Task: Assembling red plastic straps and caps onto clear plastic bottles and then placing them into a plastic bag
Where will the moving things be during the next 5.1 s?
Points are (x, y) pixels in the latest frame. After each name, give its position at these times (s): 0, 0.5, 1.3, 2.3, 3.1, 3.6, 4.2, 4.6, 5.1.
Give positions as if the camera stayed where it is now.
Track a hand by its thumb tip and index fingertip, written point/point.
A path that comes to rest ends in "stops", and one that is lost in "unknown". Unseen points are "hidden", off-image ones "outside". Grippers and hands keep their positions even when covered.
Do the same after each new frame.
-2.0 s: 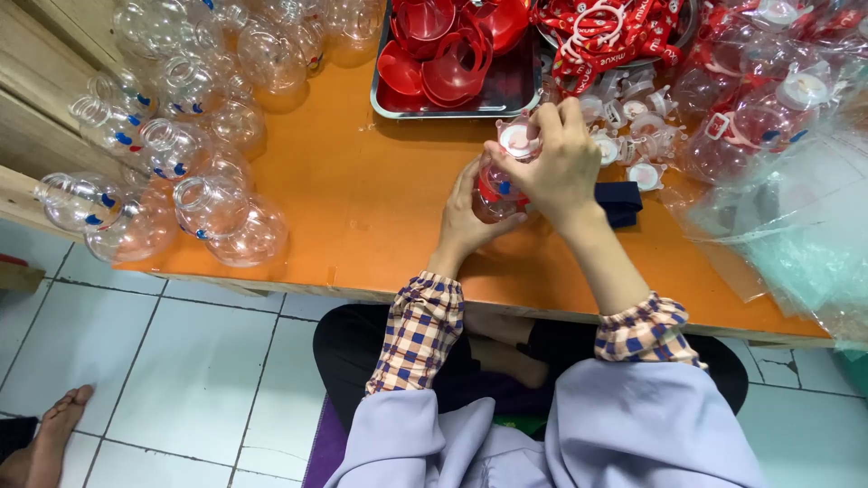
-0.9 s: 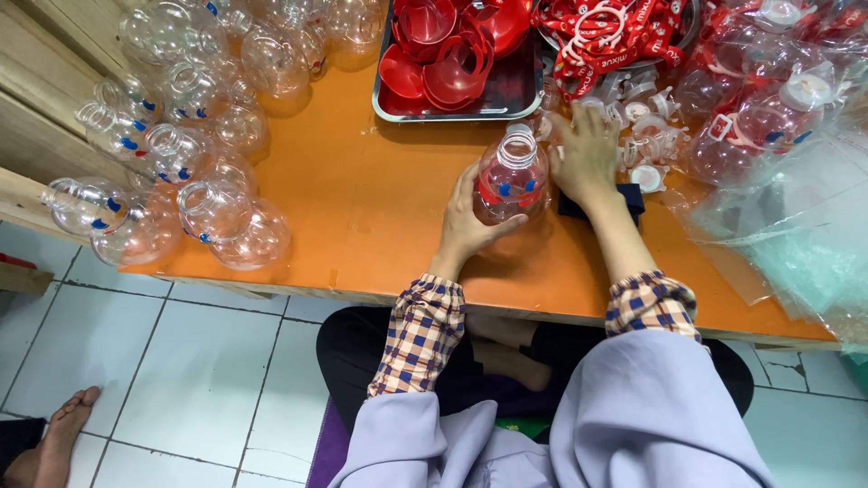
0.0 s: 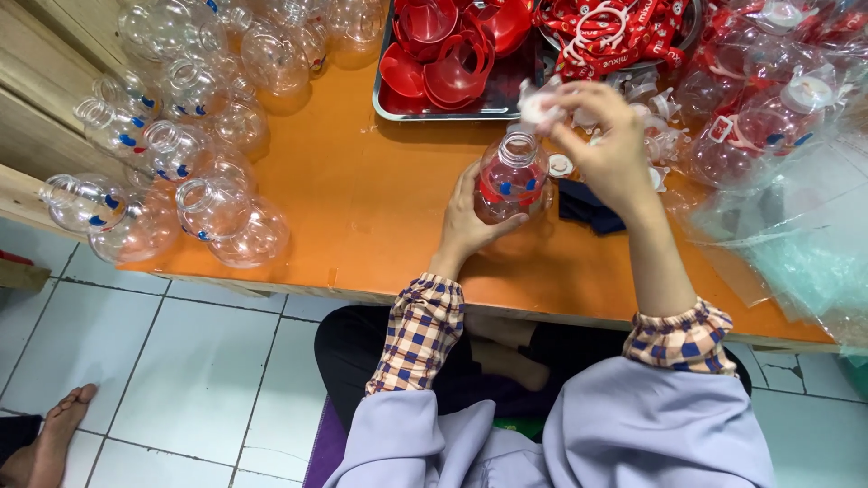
white and clear bottle cap: (540, 107) (519, 136) (519, 135) (521, 139) (521, 140) (603, 86) hidden hidden hidden
white and clear bottle cap: hidden hidden hidden hidden hidden hidden hidden (648, 133) (618, 123)
right hand: (544, 124)/(546, 105) (498, 157)/(530, 143) (501, 151)/(531, 143) (505, 153)/(536, 145) (491, 162)/(541, 93) (592, 93)/(624, 67) (590, 135)/(606, 122) (634, 158)/(640, 138) (630, 133)/(630, 120)

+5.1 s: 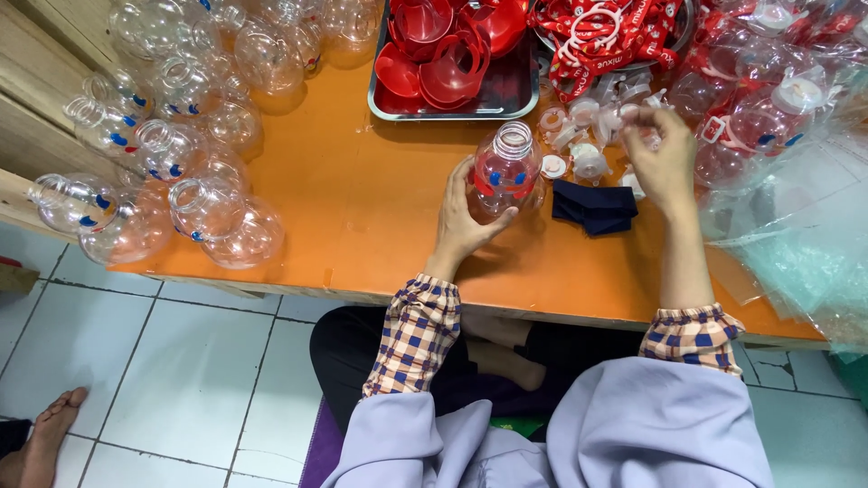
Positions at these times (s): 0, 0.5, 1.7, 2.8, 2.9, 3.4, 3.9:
white and clear bottle cap: (614, 122) (514, 133) (514, 132) (647, 145) (646, 144) hidden hidden
white and clear bottle cap: (635, 183) (635, 183) (635, 183) (635, 183) (642, 182) (649, 138) (523, 130)
right hand: (627, 132)/(626, 119) (527, 155)/(513, 144) (488, 135)/(529, 130) (668, 164)/(652, 151) (641, 188)/(629, 174) (636, 159)/(636, 137) (524, 155)/(509, 134)

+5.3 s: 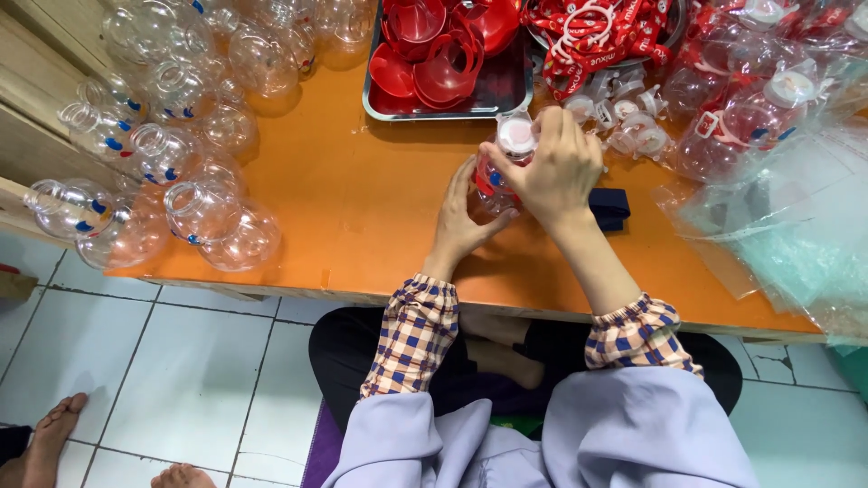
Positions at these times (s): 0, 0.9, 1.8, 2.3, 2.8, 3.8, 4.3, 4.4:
white and clear bottle cap: (515, 134) (575, 109) hidden hidden hidden hidden hidden hidden
white and clear bottle cap: hidden hidden (632, 131) (586, 103) (515, 131) stops
right hand: (484, 146)/(536, 135) (556, 113)/(581, 96) (616, 152)/(629, 132) (570, 124)/(599, 100) (515, 155)/(505, 136) (512, 156)/(526, 142) (500, 150)/(520, 136) (499, 147)/(520, 134)

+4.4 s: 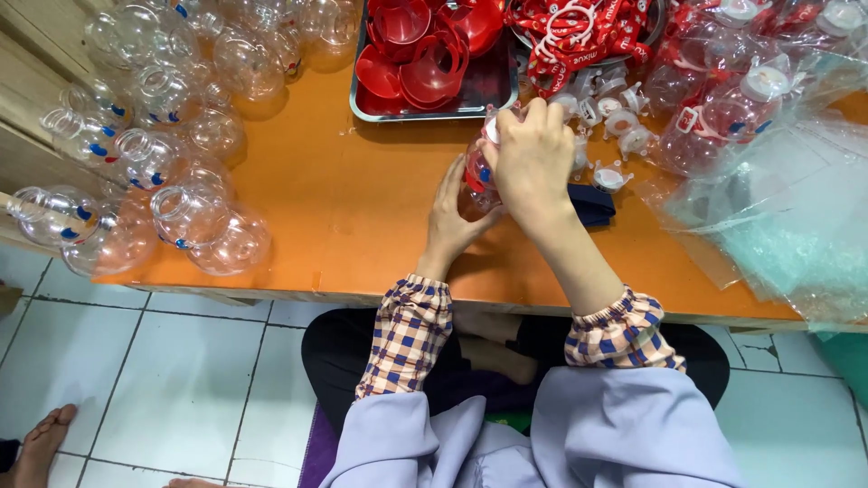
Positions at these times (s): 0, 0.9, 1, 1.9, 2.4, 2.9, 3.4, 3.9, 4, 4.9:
clear plastic bottle with red collar: (483, 171) (496, 170) (496, 168) (485, 173) (499, 172) (494, 171) (493, 173) (465, 159) (457, 152) (412, 135)
white and clear bottle cap: (498, 127) (505, 130) (504, 129) (501, 130) (508, 133) (506, 134) (505, 135) (465, 115) (457, 110) (405, 94)
left hand: (506, 213)/(466, 158) (506, 208)/(471, 154) (508, 208)/(468, 155) (514, 211)/(467, 160) (513, 216)/(471, 160) (515, 214)/(469, 159) (519, 224)/(471, 161) (489, 204)/(432, 149) (481, 199)/(424, 145) (442, 186)/(397, 152)
right hand: (485, 146)/(505, 132) (493, 153)/(497, 103) (494, 153)/(497, 105) (491, 142)/(518, 126) (494, 162)/(485, 113) (488, 152)/(491, 107) (486, 149)/(498, 104) (570, 178)/(583, 157) (573, 180)/(584, 163) (573, 181)/(585, 166)

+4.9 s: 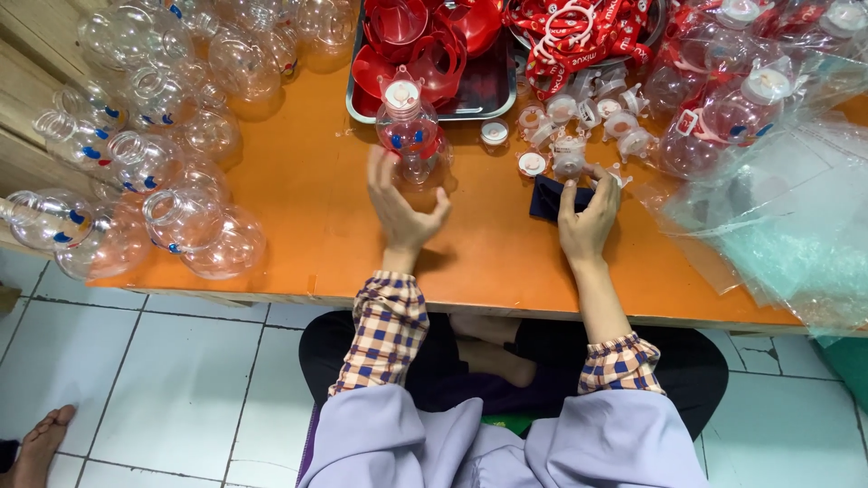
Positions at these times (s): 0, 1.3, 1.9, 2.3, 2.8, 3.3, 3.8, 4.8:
red strap with white ring: (570, 31) (570, 31) (573, 56) (593, 24) (526, 205) (543, 213) (524, 221) (491, 213)
left hand: (440, 188)/(394, 153) (526, 180)/(504, 142) (520, 175)/(503, 143) (520, 168)/(500, 137) (500, 161)/(475, 142) (459, 204)/(458, 202) (497, 254)/(483, 198) (494, 198)/(481, 212)
right hand: (573, 183)/(585, 168) (558, 93)/(559, 62) (586, 82)/(589, 79) (600, 68)/(595, 55) (554, 203)/(559, 193) (644, 182)/(628, 181) (577, 194)/(565, 184) (557, 208)/(547, 191)

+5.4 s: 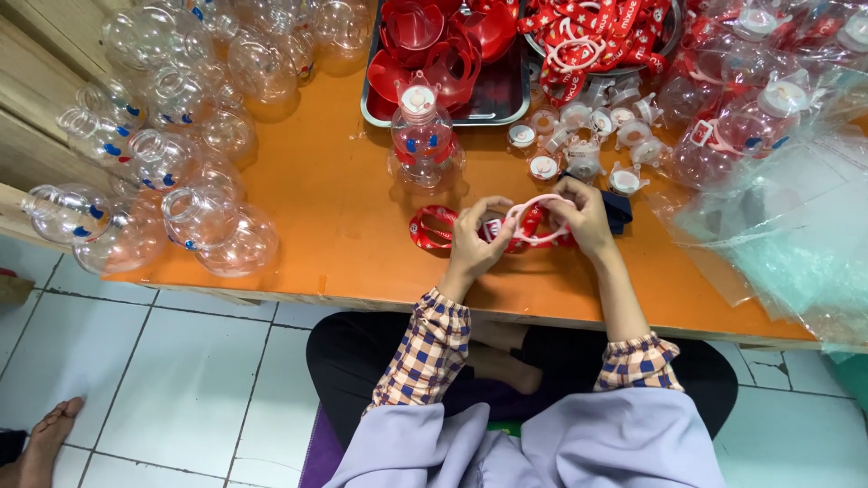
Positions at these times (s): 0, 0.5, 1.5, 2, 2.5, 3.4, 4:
red strap with white ring: (509, 225) (512, 224) (525, 220) (537, 216) (523, 221) (528, 211) (515, 220)
left hand: (517, 222)/(513, 205) (499, 244)/(488, 193) (466, 189)/(455, 179) (454, 202)/(442, 199) (441, 203)/(438, 213) (449, 212)/(435, 213) (458, 237)/(450, 215)
right hand: (543, 201)/(548, 207) (547, 205)/(562, 213) (592, 212)/(589, 199) (670, 189)/(643, 203) (644, 192)/(614, 208) (619, 193)/(632, 182) (575, 233)/(576, 206)

